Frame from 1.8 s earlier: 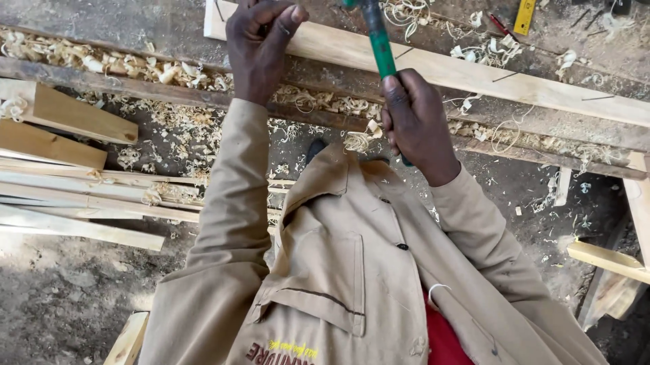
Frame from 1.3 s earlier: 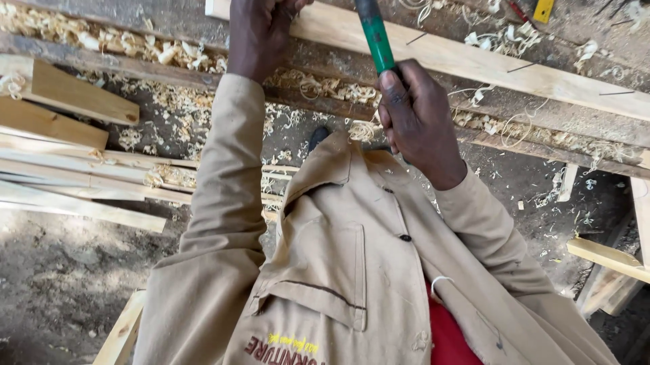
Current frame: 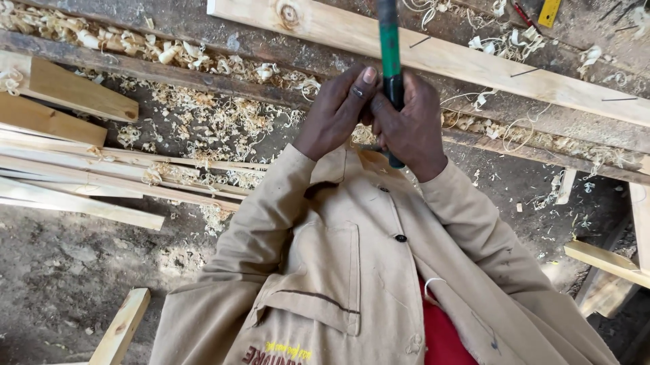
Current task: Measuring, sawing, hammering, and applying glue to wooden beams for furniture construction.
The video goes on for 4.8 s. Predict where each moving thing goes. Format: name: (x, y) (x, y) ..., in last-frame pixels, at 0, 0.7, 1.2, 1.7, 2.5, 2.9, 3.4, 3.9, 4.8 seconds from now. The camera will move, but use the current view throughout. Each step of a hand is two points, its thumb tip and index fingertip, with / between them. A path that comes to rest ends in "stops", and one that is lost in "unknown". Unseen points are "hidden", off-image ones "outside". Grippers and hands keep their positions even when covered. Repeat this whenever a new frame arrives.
green and black claw hammer: (390, 51) (384, 48) (398, 43) (374, 41) (480, 27) outside stops
long wooden plank with nails: (523, 79) (523, 79) (523, 79) (523, 79) (523, 79) (523, 79) (504, 167) (544, 157) (523, 123)
left hand: (368, 74)/(377, 96) outside unknown
right hand: (369, 91)/(374, 98) (388, 82)/(388, 95) (399, 78)/(391, 89) (383, 77)/(384, 93) (451, 61)/(451, 58) (535, 124)/(506, 136) outside outside outside

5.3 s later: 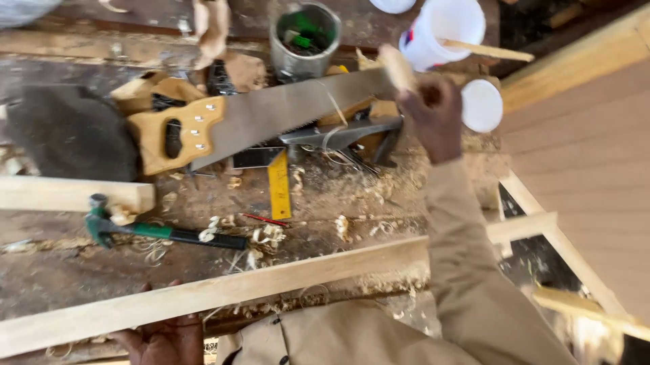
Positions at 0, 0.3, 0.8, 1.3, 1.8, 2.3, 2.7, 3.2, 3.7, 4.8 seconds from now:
long wooden plank with nails: (274, 280) (269, 280) (268, 272) (268, 276) (266, 284) (257, 273) (252, 273) (250, 281) (246, 276) (256, 260)
small wooden block: (397, 70) (376, 54) (376, 54) (376, 54) (376, 54) (376, 54) (376, 54) (376, 54) (376, 54) hidden
white plastic glue tub: (443, 32) (443, 32) (443, 32) (443, 32) (406, 61) (413, 129) stops
thin wooden glue stick: (487, 51) (487, 51) (487, 51) (487, 51) (487, 51) (487, 51) (423, 129) (419, 145) (438, 156) (495, 181)
left hand: (105, 331)/(147, 289) (103, 324)/(143, 291) (108, 300)/(139, 276) (118, 304)/(142, 281) (104, 326)/(130, 301) (98, 318)/(124, 292) (89, 318)/(122, 291) (93, 325)/(129, 292) (94, 322)/(125, 288) (105, 312)/(135, 276)
right hand: (406, 96)/(421, 90) (415, 67)/(465, 53) (450, 97)/(494, 83) (420, 158)/(424, 141) (388, 78)/(427, 63) (390, 156)/(423, 133) (439, 148)/(442, 133) (438, 137)/(438, 133) (452, 158)/(455, 165) (484, 196)/(478, 195)

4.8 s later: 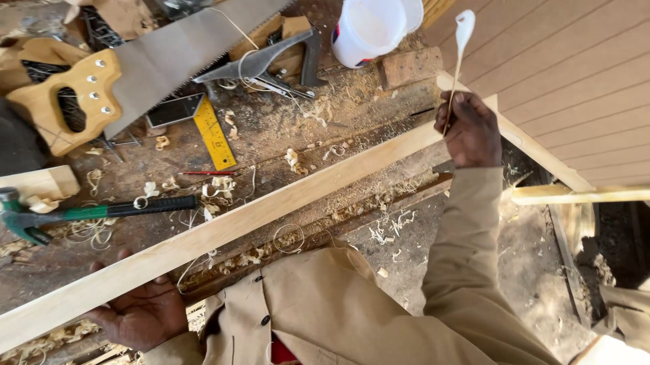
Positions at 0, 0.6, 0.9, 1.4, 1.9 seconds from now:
thin wooden glue stick: (456, 73) (434, 120) (446, 124) (467, 111) (441, 130)
left hand: (80, 313)/(101, 271) (70, 324)/(64, 294) (70, 334)/(63, 302) stops
right hand: (456, 100)/(450, 100) (445, 145)/(442, 142) (455, 146)/(454, 142) (469, 127)/(468, 122) (451, 147)/(447, 139)

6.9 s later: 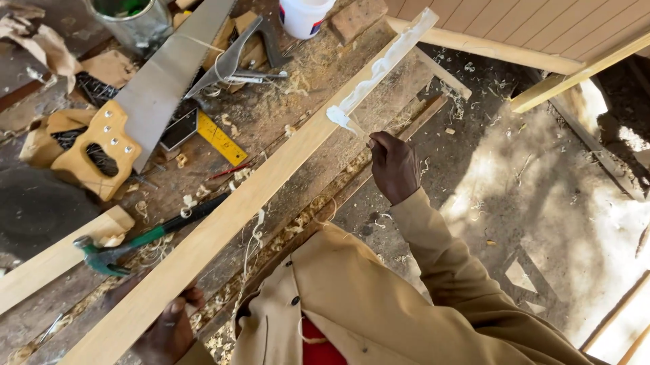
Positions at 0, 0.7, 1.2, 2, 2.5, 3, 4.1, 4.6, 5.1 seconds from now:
long wooden plank with nails: hidden (179, 257) (179, 258) (170, 255) (197, 247) (194, 249) (190, 234) (188, 231) (183, 233)
thin wooden glue stick: (356, 129) (292, 203) (295, 200) (303, 134) (350, 6) (349, 26) (406, 58) (415, 34) (422, 81)
right hand: (372, 139)/(371, 143) (321, 216)/(315, 202) (318, 223)/(311, 218) (345, 164)/(325, 149) (365, 2)/outside (367, 12)/(354, 16) (429, 61)/(430, 62) (421, 48)/(422, 49) (429, 93)/(434, 90)

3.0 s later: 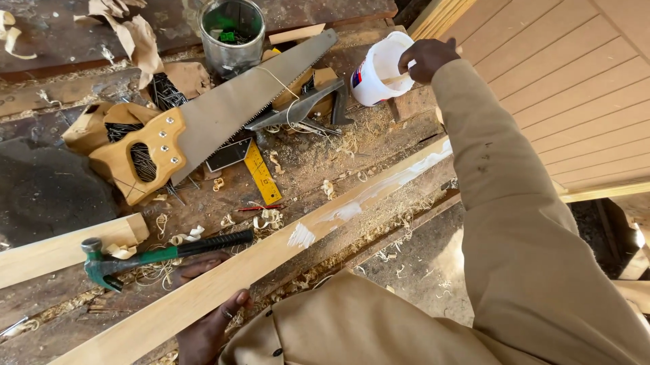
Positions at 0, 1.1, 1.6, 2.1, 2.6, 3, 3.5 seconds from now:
long wooden plank with nails: (244, 270) (250, 257) (247, 254) (246, 256) (238, 252) (239, 257) (242, 242)
thin wooden glue stick: (398, 78) (441, 116) (462, 104) (453, 140) (437, 161) (322, 242) (302, 271)
left hand: (243, 292)/(217, 269) (240, 283)/(213, 257) (240, 280)/(218, 251) (244, 279)/(223, 248) (243, 274)/(227, 240) (268, 266)/(257, 236) (294, 249)/(300, 236)
right hand: (417, 71)/(404, 71) (461, 124)/(461, 125) (465, 117)/(464, 117) (458, 151)/(462, 149) (445, 190)/(444, 180) (344, 254)/(341, 240) (328, 280)/(326, 266)

